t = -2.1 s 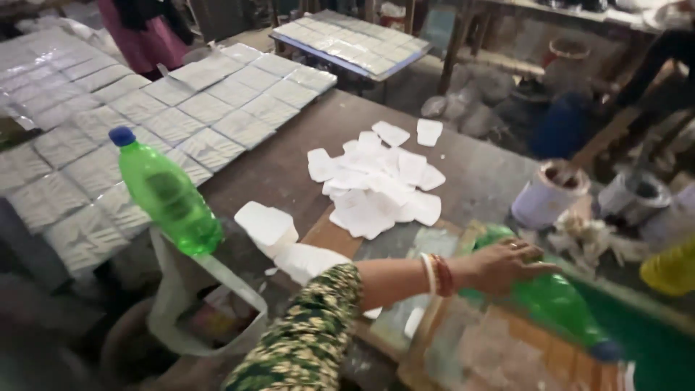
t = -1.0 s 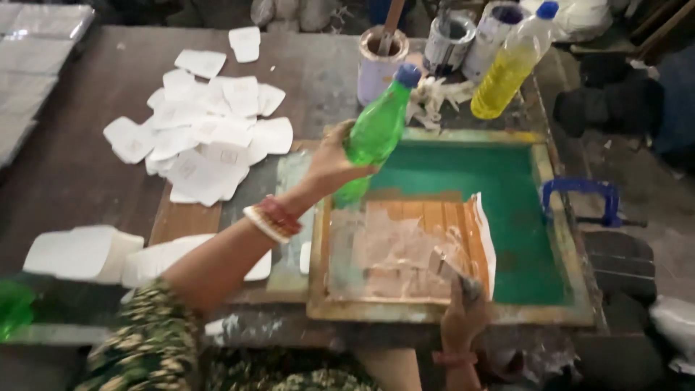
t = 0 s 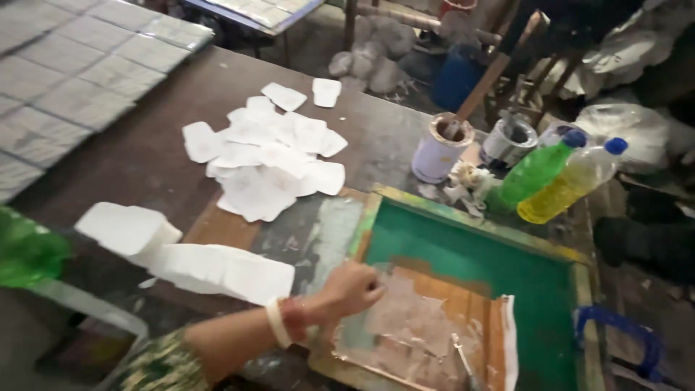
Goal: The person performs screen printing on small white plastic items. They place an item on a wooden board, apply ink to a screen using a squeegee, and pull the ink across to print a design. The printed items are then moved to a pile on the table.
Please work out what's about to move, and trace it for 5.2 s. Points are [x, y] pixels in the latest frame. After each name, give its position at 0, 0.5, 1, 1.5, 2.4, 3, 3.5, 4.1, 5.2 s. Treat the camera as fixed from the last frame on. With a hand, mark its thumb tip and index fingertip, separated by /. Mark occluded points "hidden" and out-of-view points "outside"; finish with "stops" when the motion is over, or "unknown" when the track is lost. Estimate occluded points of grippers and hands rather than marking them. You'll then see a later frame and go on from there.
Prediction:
small ink squeegee: [465, 361] [402, 291] [421, 350] [404, 312] [373, 303] [417, 320] [398, 302] [448, 345] [371, 333]
wooden printing screen with green mesh: [462, 304] [415, 262] [415, 277] [420, 279] [420, 278] [423, 282] [423, 283] [417, 278] [415, 279]
left hand: [385, 289]/[373, 290] [304, 352]/[289, 313] [310, 363]/[309, 327] [318, 368]/[309, 336] [315, 368]/[309, 329] stops
right hand: [442, 367]/[445, 368] [404, 293]/[403, 283] [425, 352]/[427, 339] [397, 311]/[409, 313] [382, 317]/[373, 308] [436, 329]/[422, 323] [413, 312]/[403, 297] [431, 348]/[449, 349] [390, 346]/[372, 341]

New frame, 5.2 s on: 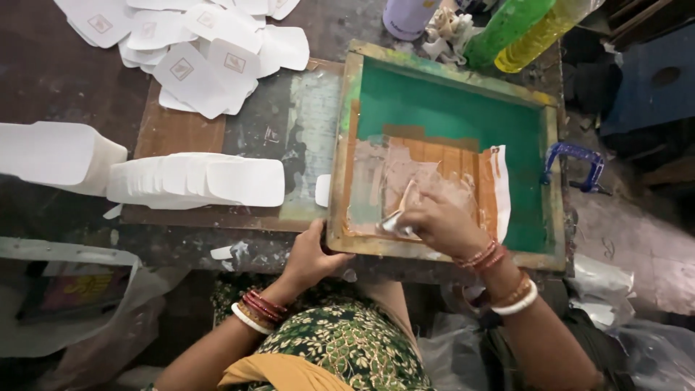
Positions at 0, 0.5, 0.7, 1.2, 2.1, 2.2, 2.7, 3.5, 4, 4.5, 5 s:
small ink squeegee: [399, 217] [417, 188] [429, 225] [438, 201] [415, 232] [419, 230] [423, 228] [473, 225] [410, 180] [423, 206] [368, 190]
left hand: [352, 253]/[336, 222] [353, 253]/[337, 223] [353, 252]/[338, 222] [353, 254]/[338, 224] [353, 257]/[340, 224] [353, 256]/[339, 224] [350, 257]/[336, 227] [350, 255]/[336, 225] [349, 255]/[336, 228] [350, 253]/[325, 233] [347, 265]/[319, 251]
right hand: [417, 225]/[401, 224] [436, 198]/[424, 194] [449, 233]/[433, 225] [449, 208]/[442, 201] [433, 252]/[419, 234] [437, 239]/[425, 224] [441, 234]/[428, 234] [467, 227]/[470, 220] [409, 186]/[411, 174] [420, 210]/[417, 200] [375, 207]/[364, 192]

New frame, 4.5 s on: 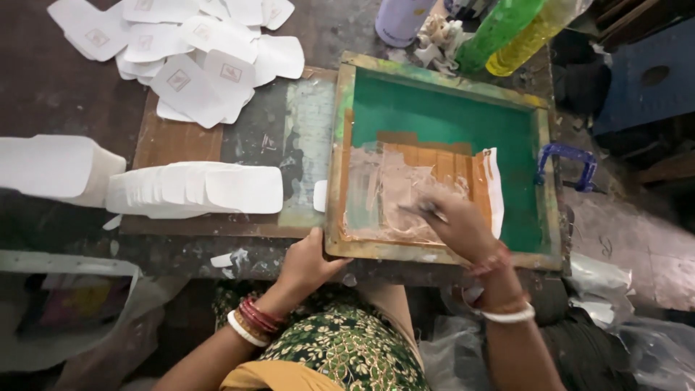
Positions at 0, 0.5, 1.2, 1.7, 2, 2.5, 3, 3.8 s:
small ink squeegee: [421, 209] [367, 194] [516, 263] [527, 252] [534, 246] [547, 234] [536, 242] [364, 232]
wooden printing screen with green mesh: [444, 165] [448, 174] [495, 139] [502, 138] [506, 138] [513, 137] [514, 138] [450, 168]
flat white plastic piece: [320, 195] [320, 195] [351, 206] [236, 19] outside stops
flat white plastic piece: hidden hidden [252, 197] [252, 197] [259, 193] [352, 186] outside outside
left hand: [350, 258]/[324, 239] [347, 270]/[319, 257] [343, 215]/[334, 194] [266, 139]/[252, 127] [288, 213]/[287, 201] [366, 217]/[376, 205] [368, 241]/[383, 235] [341, 264]/[319, 254]
right hand: [419, 214]/[416, 203] [374, 211]/[362, 196] [493, 257]/[500, 255] unknown

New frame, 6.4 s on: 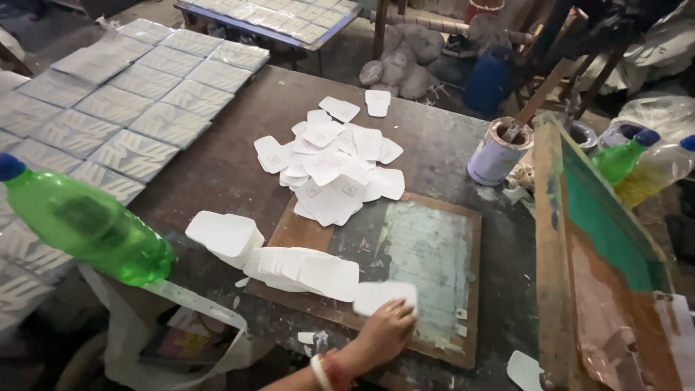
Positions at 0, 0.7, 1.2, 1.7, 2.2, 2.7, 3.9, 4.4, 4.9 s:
small ink squeegee: [627, 356] [642, 357] [523, 352] [617, 365] [628, 377] [456, 291] [647, 354] [653, 361] [660, 368]
wooden printing screen with green mesh: [603, 272] [596, 248] [558, 273] [578, 246] [586, 248] [542, 307] [588, 248] [592, 253] [597, 258]
flat white plastic piece: [384, 299] [418, 292] [425, 287] [419, 286] [415, 287] [415, 287] [419, 283] [337, 149] [337, 149]
flat white plastic piece: [329, 276] [329, 276] [329, 276] [329, 276] [329, 276] [329, 276] [329, 276] [329, 276] [372, 284]
left hand: [412, 328]/[414, 320] [438, 325]/[446, 318] [438, 353]/[444, 345] [434, 320]/[444, 313] [437, 336]/[450, 335] [414, 361]/[389, 349] [399, 265]/[402, 263] [354, 246]/[352, 234] [387, 315]/[392, 307]
right hand: [631, 379]/[639, 368] outside [521, 356]/[530, 353] outside/[633, 388] [630, 390]/[642, 390] [453, 299]/[458, 299] outside unknown

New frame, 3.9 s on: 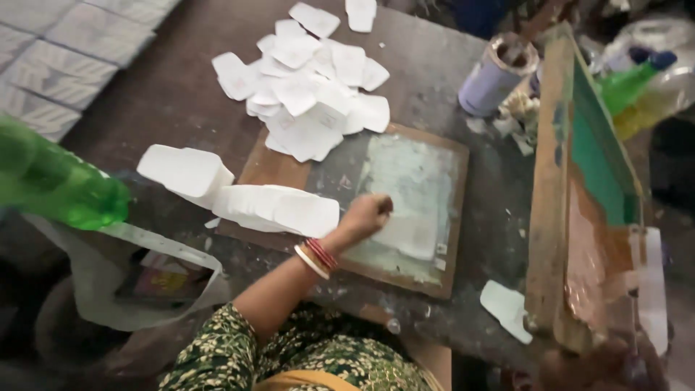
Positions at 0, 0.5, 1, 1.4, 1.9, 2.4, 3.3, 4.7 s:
small ink squeegee: [624, 304] [631, 312] [638, 320] [645, 327] [606, 311] [507, 285] [418, 283] hidden
wooden printing screen with green mesh: [586, 201] [591, 206] [597, 212] [602, 217] [586, 212] [498, 234] [505, 241] hidden
flat white plastic piece: [406, 230] [319, 76] stops
flat white plastic piece: [306, 214] [306, 214] [359, 233] [409, 233] [266, 99] stops
flat white plastic piece: hidden hidden [289, 212] [289, 212] [289, 212] [289, 212] [289, 212] [312, 223]
left hand: [384, 210]/[387, 208] [337, 189]/[335, 176] [370, 260]/[375, 252] [418, 269]/[430, 261] [417, 295]/[429, 294] [379, 306]/[363, 295] [383, 307]/[368, 294] [333, 251]/[335, 241]

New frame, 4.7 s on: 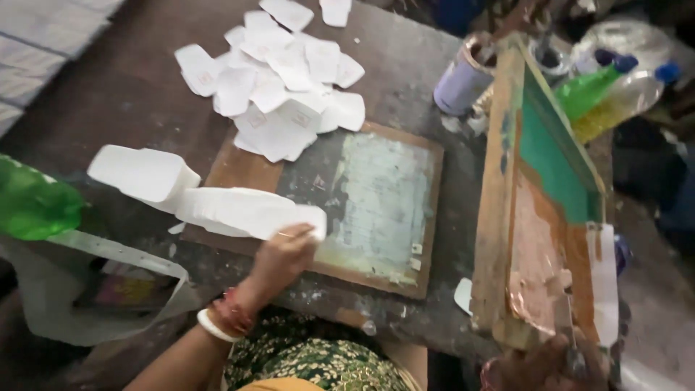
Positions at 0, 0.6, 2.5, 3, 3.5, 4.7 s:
small ink squeegee: hidden [580, 303] hidden hidden [617, 317] [419, 246]
wooden printing screen with green mesh: hidden [546, 197] hidden hidden [568, 203] [493, 231]
flat white plastic piece: [291, 222] [380, 236] [352, 171] [319, 42] stops
flat white plastic piece: hidden [261, 212] [261, 212] [267, 217] [346, 227] [365, 231]
left hand: [314, 248]/[315, 238] [394, 271]/[405, 261] [337, 165]/[332, 161] [294, 242]/[297, 230] [363, 263]/[372, 243] [369, 300]/[349, 287]

